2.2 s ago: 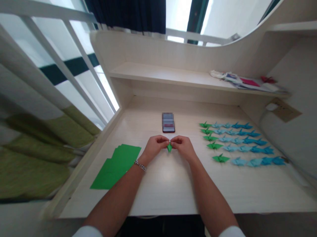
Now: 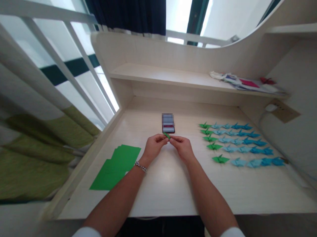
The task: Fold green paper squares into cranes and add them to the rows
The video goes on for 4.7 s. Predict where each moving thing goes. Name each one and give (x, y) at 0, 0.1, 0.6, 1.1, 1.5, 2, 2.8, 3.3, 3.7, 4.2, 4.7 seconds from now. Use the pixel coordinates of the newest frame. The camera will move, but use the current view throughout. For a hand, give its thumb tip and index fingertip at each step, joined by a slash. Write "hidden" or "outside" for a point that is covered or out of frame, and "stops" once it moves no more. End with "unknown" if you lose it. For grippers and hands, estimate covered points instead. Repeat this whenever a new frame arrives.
green paper crane: (167, 136) (167, 136) (168, 136) (168, 136) (168, 138) (169, 139) (169, 141) (171, 144) (168, 140) stops
right hand: (170, 141)/(169, 136) (170, 141)/(169, 136) (170, 142)/(169, 138) (169, 142)/(169, 139) (170, 140)/(170, 138) (170, 139)/(170, 138) (171, 139)/(172, 136) (171, 140)/(176, 138) (168, 142)/(169, 142) stops

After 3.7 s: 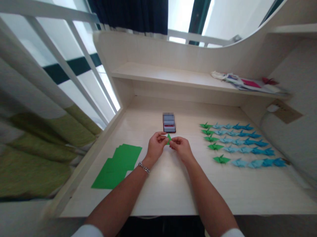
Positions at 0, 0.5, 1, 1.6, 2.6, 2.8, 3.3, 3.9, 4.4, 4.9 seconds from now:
left hand: (170, 139)/(166, 134) (169, 139)/(168, 142) (168, 137)/(168, 138) (169, 138)/(170, 138) (170, 140)/(171, 140) (171, 141)/(171, 141) (171, 141)/(171, 141) (170, 141)/(171, 139) (171, 140)/(170, 139) (172, 140)/(170, 142)

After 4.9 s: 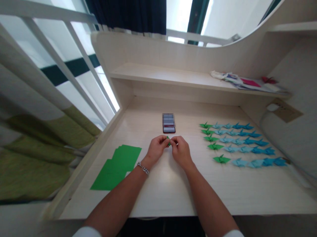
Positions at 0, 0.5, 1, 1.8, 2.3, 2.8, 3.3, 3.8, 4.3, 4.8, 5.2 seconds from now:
left hand: (172, 140)/(170, 142) (170, 139)/(171, 139) (170, 140)/(169, 140) (169, 137)/(166, 140) (170, 141)/(169, 136) (170, 142)/(170, 140) (171, 142)/(170, 146) (170, 141)/(170, 145) (173, 141)/(170, 148) (168, 138)/(167, 143) (169, 138)/(169, 143)
right hand: (173, 142)/(171, 143) (171, 141)/(170, 141) (173, 140)/(172, 141) (175, 138)/(173, 140) (175, 141)/(173, 137) (174, 144)/(173, 146) (173, 143)/(171, 146) (172, 144)/(171, 147) (172, 144)/(173, 149) (175, 140)/(175, 144) (175, 139)/(174, 144)

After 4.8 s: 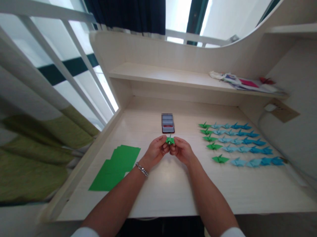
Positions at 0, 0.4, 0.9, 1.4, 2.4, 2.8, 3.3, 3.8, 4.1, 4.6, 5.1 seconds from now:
green paper crane: (170, 140) (170, 141) (171, 140) (172, 138) (173, 136) (173, 135) (184, 132) (190, 125) (192, 124) (192, 126) (193, 127)
left hand: (167, 138)/(166, 144) (168, 138)/(167, 143) (169, 139)/(169, 144) (170, 138)/(168, 145) (169, 138)/(167, 144) (169, 138)/(167, 144) (170, 139)/(166, 145) (171, 143)/(169, 146) stops
right hand: (174, 140)/(174, 144) (174, 139)/(173, 144) (176, 139)/(176, 144) (178, 134)/(177, 141) (181, 134)/(181, 139) (173, 140)/(174, 137) (185, 134)/(185, 134) (191, 126)/(191, 126) (193, 125)/(193, 125) (193, 126)/(193, 126) (193, 128)/(195, 126)

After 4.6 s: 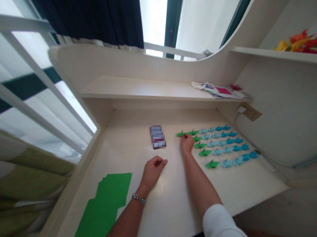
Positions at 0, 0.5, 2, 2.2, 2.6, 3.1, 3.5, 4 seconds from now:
green paper square: (113, 190) (113, 190) (113, 190) (113, 190) (113, 190) (113, 190) (119, 188) (123, 186)
left hand: (167, 161)/(164, 165) (167, 161)/(165, 165) (167, 161)/(165, 166) (166, 160)/(165, 165) (146, 184)/(146, 179) (115, 203)/(111, 197) (112, 203)/(111, 196) unknown
right hand: (184, 136)/(184, 135) (184, 138)/(185, 136) (184, 139)/(185, 138) (183, 149)/(181, 151) (184, 163)/(185, 172) (184, 165)/(183, 174) (170, 174)/(168, 177) (129, 182)/(132, 182)

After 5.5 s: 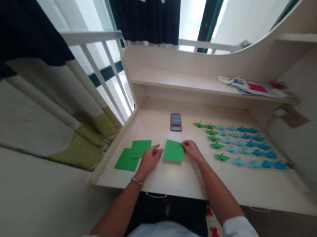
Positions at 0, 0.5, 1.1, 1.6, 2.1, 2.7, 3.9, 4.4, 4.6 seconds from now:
left hand: (160, 151)/(160, 146) (170, 150)/(169, 144) (173, 160)/(174, 154) (173, 155)/(173, 154) (173, 151)/(172, 153) (172, 145)/(169, 148) (173, 145)/(170, 143) (173, 148)/(172, 144) (173, 148)/(172, 146)
right hand: (181, 144)/(181, 149) (183, 149)/(185, 144) (181, 158)/(179, 154) (180, 161)/(179, 154) (183, 150)/(181, 151) (182, 146)/(183, 147) stops

